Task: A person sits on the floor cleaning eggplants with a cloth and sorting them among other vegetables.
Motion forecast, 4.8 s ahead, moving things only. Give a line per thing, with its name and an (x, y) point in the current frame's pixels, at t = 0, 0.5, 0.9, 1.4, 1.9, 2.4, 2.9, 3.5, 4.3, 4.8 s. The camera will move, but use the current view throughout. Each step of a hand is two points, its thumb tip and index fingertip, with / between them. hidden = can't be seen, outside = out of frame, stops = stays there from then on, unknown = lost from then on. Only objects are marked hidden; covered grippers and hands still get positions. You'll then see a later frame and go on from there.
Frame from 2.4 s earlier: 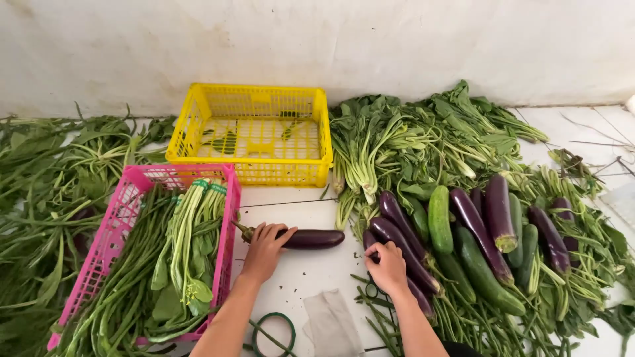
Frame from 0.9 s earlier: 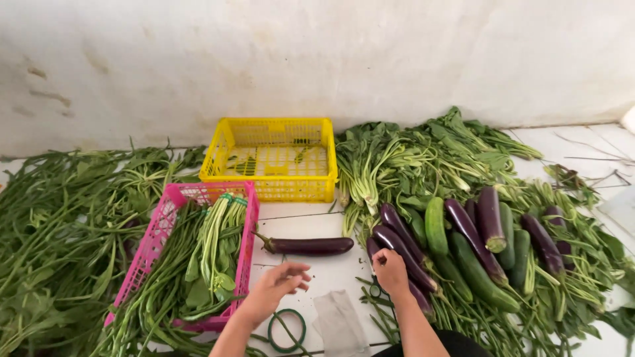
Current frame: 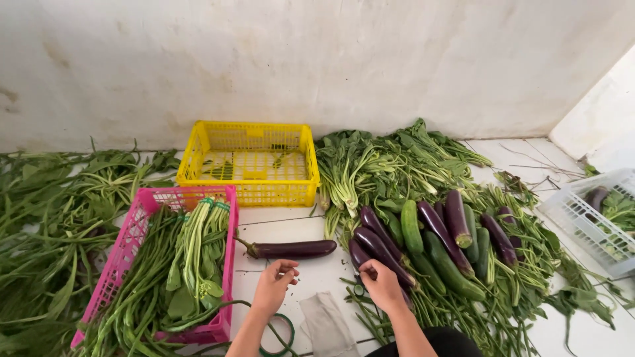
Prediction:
long purple eggplant: (382, 254) (382, 254) (382, 254) (379, 246) (380, 244) (385, 229) (400, 226) (358, 256) (272, 268) (285, 265)
left hand: (290, 274)/(297, 267) (291, 285)/(299, 277) (294, 286)/(302, 281) (296, 286)/(305, 280) (300, 286)/(307, 283) (303, 286)/(310, 283) (293, 260)/(309, 275) (285, 261)/(308, 263) (257, 258)/(282, 258) (270, 262)/(297, 262)
right hand: (363, 276)/(361, 273) (360, 271)/(358, 269) (367, 258)/(364, 255) (394, 263)/(395, 248) (381, 244)/(391, 236) (382, 239)/(395, 229) (415, 218)/(406, 211) (370, 232)/(347, 245) (363, 272)/(375, 255) (356, 280)/(373, 258)

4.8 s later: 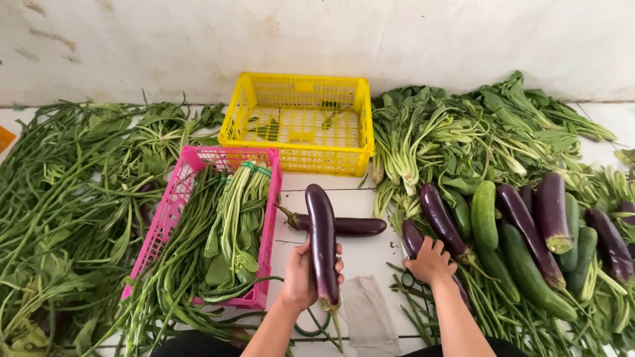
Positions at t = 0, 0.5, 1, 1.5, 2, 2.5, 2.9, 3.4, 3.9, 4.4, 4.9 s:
long purple eggplant: (322, 245) (332, 236) (375, 245) (367, 232) (349, 250) (374, 242) (372, 255) (378, 248) (359, 254) (340, 250) (350, 246)
left hand: (307, 239)/(336, 242) (321, 246)/(326, 221) (354, 269)/(369, 252) (356, 263)/(347, 231) (331, 252)/(353, 249) (353, 266)/(354, 237) (360, 268)/(378, 261) (361, 269)/(368, 247) (339, 252)/(358, 249) (332, 258)/(349, 254) (341, 260)/(338, 232)

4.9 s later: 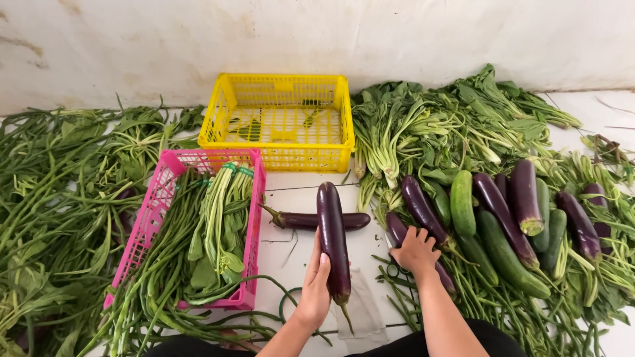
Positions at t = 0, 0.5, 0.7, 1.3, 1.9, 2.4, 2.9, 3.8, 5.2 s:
long purple eggplant: (333, 241) (333, 227) (343, 232) (358, 240) (348, 255) (349, 256) (362, 246) (328, 241) (336, 230)
thick light-purple eggplant: (525, 196) (525, 196) (525, 196) (525, 196) (525, 196) (525, 196) (525, 196) (525, 196) (527, 172)
left hand: (325, 255)/(321, 228) (331, 261)/(320, 231) (334, 263)/(335, 240) (340, 270)/(353, 250) (331, 259)/(351, 247) (334, 261)/(355, 243) (344, 267)/(362, 246) (323, 248)/(332, 231) (335, 298)/(341, 293)
right hand: (393, 251)/(413, 232) (393, 251)/(412, 233) (393, 250)/(412, 232) (394, 249)/(412, 231) (393, 250)/(411, 230) (394, 250)/(412, 231) (385, 241)/(412, 233) (391, 244)/(410, 229) (517, 206)/(537, 188)

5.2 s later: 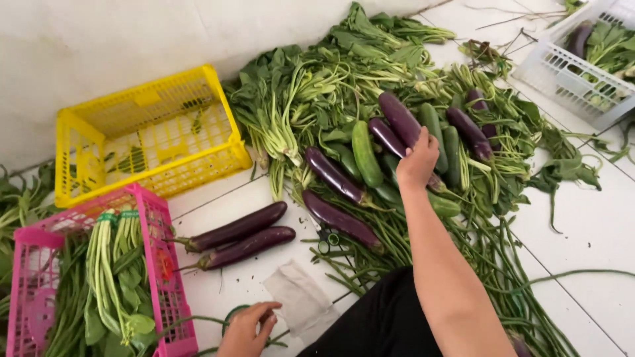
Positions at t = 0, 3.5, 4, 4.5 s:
thick light-purple eggplant: (402, 121) (323, 197) stops
slender dark purple eggplant: hidden (435, 103) (450, 113) (382, 140)
right hand: (412, 152)/(423, 129) (430, 123)/(443, 115) (478, 104)/(439, 103) (395, 144)/(378, 118)

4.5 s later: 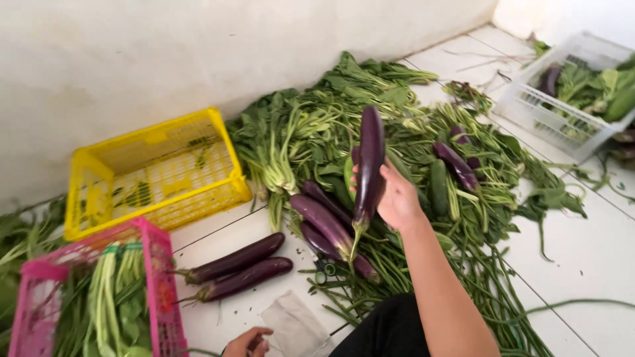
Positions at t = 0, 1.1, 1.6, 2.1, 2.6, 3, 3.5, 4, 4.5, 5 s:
slender dark purple eggplant: (369, 167) (148, 321) (141, 322) (147, 321) (157, 316) (184, 297) (176, 278) (219, 291) (239, 321) (242, 304)
left hand: (261, 345)/(270, 336) (129, 334)/(166, 299) (128, 332)/(164, 300) (129, 329)/(171, 298) (138, 324)/(179, 293) (169, 307)/(196, 301) (188, 306)/(168, 287) (214, 312)/(214, 291) (203, 319)/(220, 348) (239, 319)/(234, 294)
right hand: (381, 170)/(366, 147) (319, 265)/(314, 257) outside outside outside (309, 224)/(294, 229) (328, 211)/(309, 215) (311, 229)/(298, 229) (303, 229)/(293, 229) (293, 239)/(287, 238)

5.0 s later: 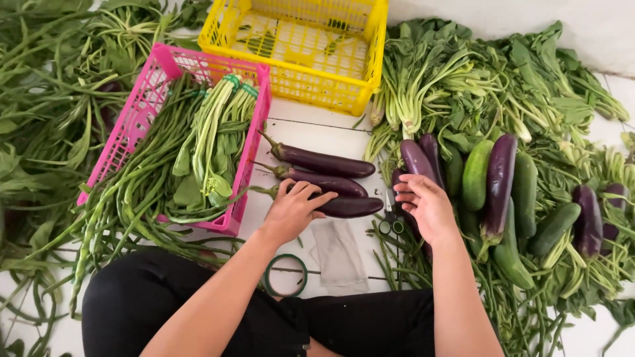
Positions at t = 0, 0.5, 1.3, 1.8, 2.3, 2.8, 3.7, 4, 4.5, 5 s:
slender dark purple eggplant: (337, 206) (327, 207) (318, 217) stops
white cloth: (339, 256) (339, 256) (339, 256) (339, 256) (339, 256) (341, 260) (380, 226) (368, 224) (379, 223) (401, 209)
left hand: (327, 216)/(332, 194) (309, 214)/(320, 202) (321, 217)/(329, 212) (296, 242)/(307, 235) (292, 241)/(301, 236) (297, 239)/(306, 235) (294, 238)/(302, 233) stops
right hand: (412, 182)/(403, 177) (405, 186)/(398, 182) (387, 222)/(384, 214) (373, 248)/(369, 238) (356, 246)/(356, 240) (351, 246)/(356, 246) (380, 220)/(388, 222) (396, 213)/(389, 196) (399, 217)/(399, 209) (429, 207)/(418, 186)

